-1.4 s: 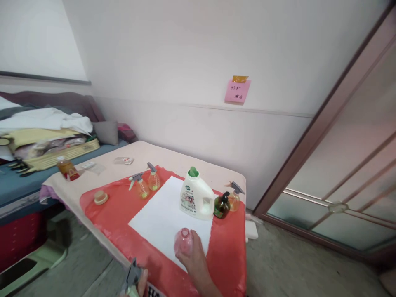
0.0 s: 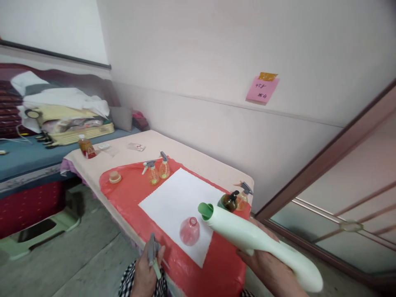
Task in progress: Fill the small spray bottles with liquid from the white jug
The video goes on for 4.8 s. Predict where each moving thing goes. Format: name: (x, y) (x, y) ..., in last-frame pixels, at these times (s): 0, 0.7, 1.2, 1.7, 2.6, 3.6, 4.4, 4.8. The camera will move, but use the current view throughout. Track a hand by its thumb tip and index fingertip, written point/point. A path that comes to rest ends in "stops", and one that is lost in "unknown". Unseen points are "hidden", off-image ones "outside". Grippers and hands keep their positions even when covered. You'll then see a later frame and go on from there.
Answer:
white detergent jug: hidden (269, 248) (269, 244) (267, 241) (269, 242) (268, 238) stops

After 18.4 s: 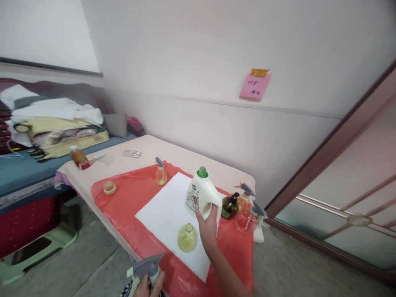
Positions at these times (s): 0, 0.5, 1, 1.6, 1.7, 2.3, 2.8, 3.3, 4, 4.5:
white detergent jug: (203, 196) (221, 210) (272, 267) (275, 268) (273, 266) (268, 258) (266, 257) stops
right hand: (199, 209)/(210, 200) (210, 209)/(218, 203) (245, 261)/(248, 235) (247, 257)/(246, 232) (246, 255)/(245, 232) (245, 250)/(239, 229) (247, 247)/(235, 226) (247, 246)/(235, 224) stops

